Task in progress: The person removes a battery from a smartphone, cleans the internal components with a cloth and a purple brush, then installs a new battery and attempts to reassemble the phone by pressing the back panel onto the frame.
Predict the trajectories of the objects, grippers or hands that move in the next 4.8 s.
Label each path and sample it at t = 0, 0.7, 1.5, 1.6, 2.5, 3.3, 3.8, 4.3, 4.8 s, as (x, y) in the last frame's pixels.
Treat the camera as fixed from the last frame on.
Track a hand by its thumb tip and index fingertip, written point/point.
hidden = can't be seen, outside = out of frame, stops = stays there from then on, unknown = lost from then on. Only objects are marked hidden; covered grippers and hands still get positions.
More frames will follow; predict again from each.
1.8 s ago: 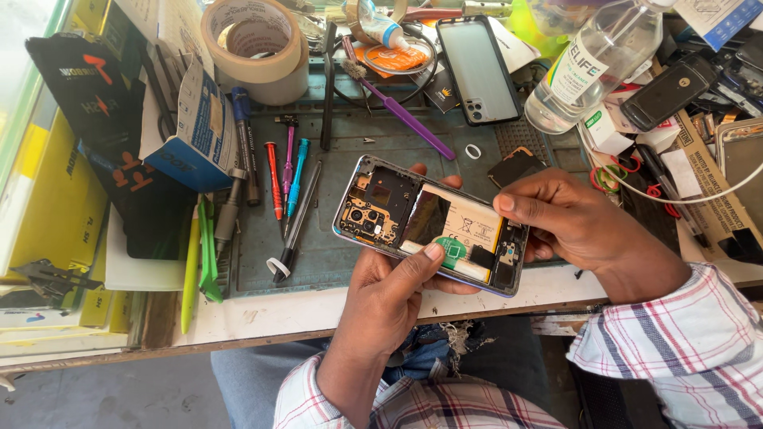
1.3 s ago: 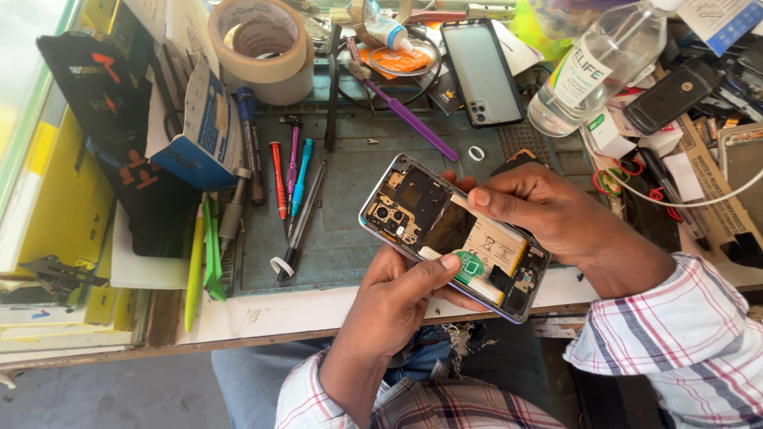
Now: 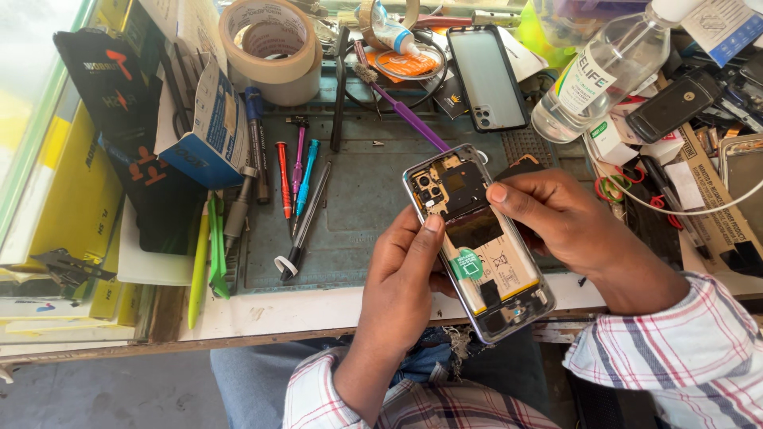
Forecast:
opened smartphone with exposed battery: (479, 243) (485, 234) (488, 232) (489, 236) (499, 255) (498, 254) (481, 226) (466, 199) (464, 211)
left hand: (433, 219)/(461, 214) (441, 215)/(467, 214) (445, 215)/(470, 212) (448, 218)/(475, 215) (464, 226)/(486, 233) (462, 226)/(482, 233) (438, 208)/(465, 203) (426, 212)/(442, 175) (443, 223)/(395, 161)
right hand: (498, 193)/(486, 220) (505, 187)/(497, 215) (512, 183)/(502, 212) (515, 172)/(509, 208) (498, 152)/(484, 176) (445, 174)/(440, 188) (476, 168)/(463, 154) (483, 265)/(468, 184) (502, 249)/(503, 209)

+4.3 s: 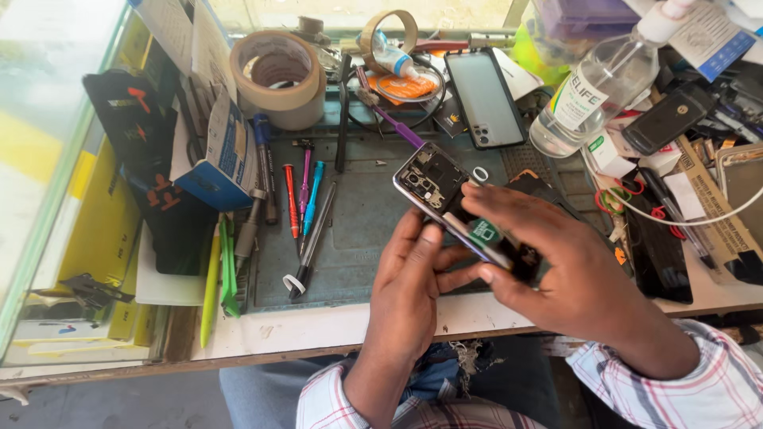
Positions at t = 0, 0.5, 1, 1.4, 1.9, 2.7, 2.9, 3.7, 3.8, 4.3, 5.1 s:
opened smartphone with exposed battery: (467, 214) (466, 226) (461, 222) (461, 225) (455, 224) (457, 220) (455, 221) (454, 224) (450, 226) (454, 233) (486, 241)
left hand: (430, 227)/(445, 192) (446, 237)/(400, 180) (441, 233)/(399, 183) (441, 232)/(404, 188) (440, 230)/(406, 190) (458, 234)/(402, 186) (466, 234)/(402, 184) (454, 234)/(418, 190) (456, 236)/(420, 191) (437, 239)/(422, 219) (433, 240)/(409, 222)
right hand: (486, 276)/(469, 201) (503, 261)/(502, 223) (499, 251)/(496, 214) (497, 247)/(496, 214) (489, 239)/(488, 213) (484, 238)/(486, 206) (481, 240)/(476, 205) (460, 247)/(459, 202) (462, 244)/(459, 205) (497, 263)/(486, 204) (535, 267)/(541, 220)

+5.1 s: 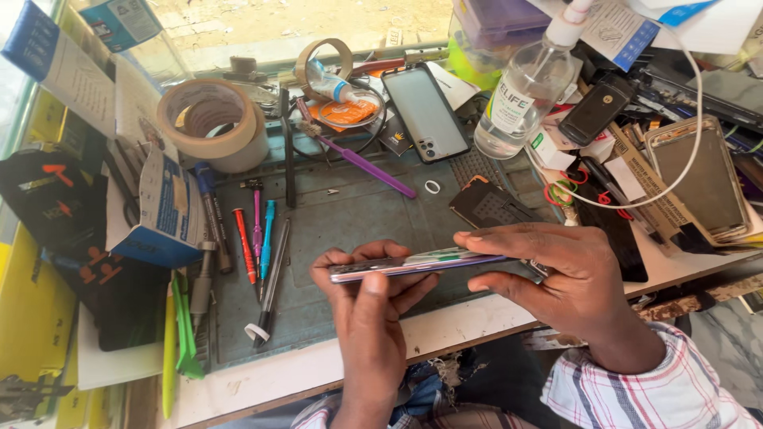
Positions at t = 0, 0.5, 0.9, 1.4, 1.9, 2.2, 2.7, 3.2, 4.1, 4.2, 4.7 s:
opened smartphone with exposed battery: (427, 262) (422, 269) (423, 263) (424, 286) (369, 274) (365, 257) (374, 250) (383, 252) stops
left hand: (374, 270)/(353, 253) (357, 275)/(348, 248) (357, 271)/(348, 246) (365, 306)/(342, 249) (361, 318)/(295, 235) (354, 302)/(293, 221) (341, 281)/(299, 227) (340, 273)/(312, 231) (383, 292)/(348, 223) (387, 292)/(359, 217) (296, 278)/(256, 228)
right hand: (478, 280)/(473, 234) (489, 279)/(491, 251) (476, 279)/(476, 246) (480, 332)/(476, 274) (498, 278)/(492, 228) (540, 262)/(539, 225) (556, 248)/(556, 233) (536, 250)/(536, 237) (533, 255)/(534, 241) (531, 256)/(531, 242) (529, 260)/(534, 251)

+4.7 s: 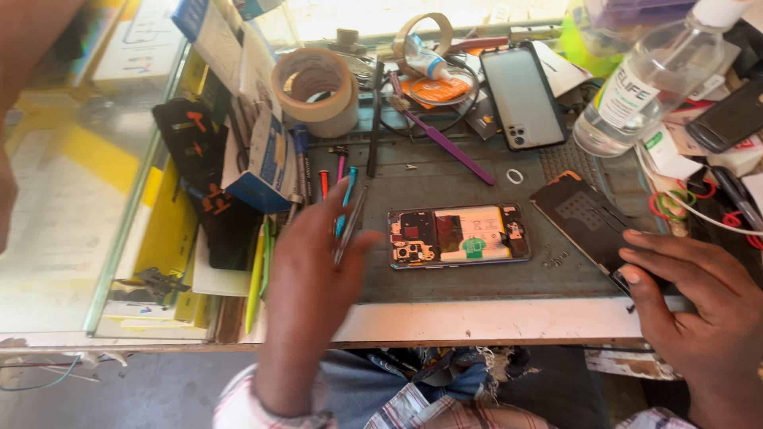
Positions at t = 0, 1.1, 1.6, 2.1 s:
gray screwdriver with silver cap: hidden (290, 209) (309, 194) (563, 252)
left hand: (375, 234)/(347, 183) (292, 216)/(274, 217) (319, 201)/(295, 213) (562, 268)/(555, 248)
right hand: (626, 263)/(634, 254) (617, 258)/(625, 252) (625, 255)/(629, 241) (600, 276)/(614, 248)

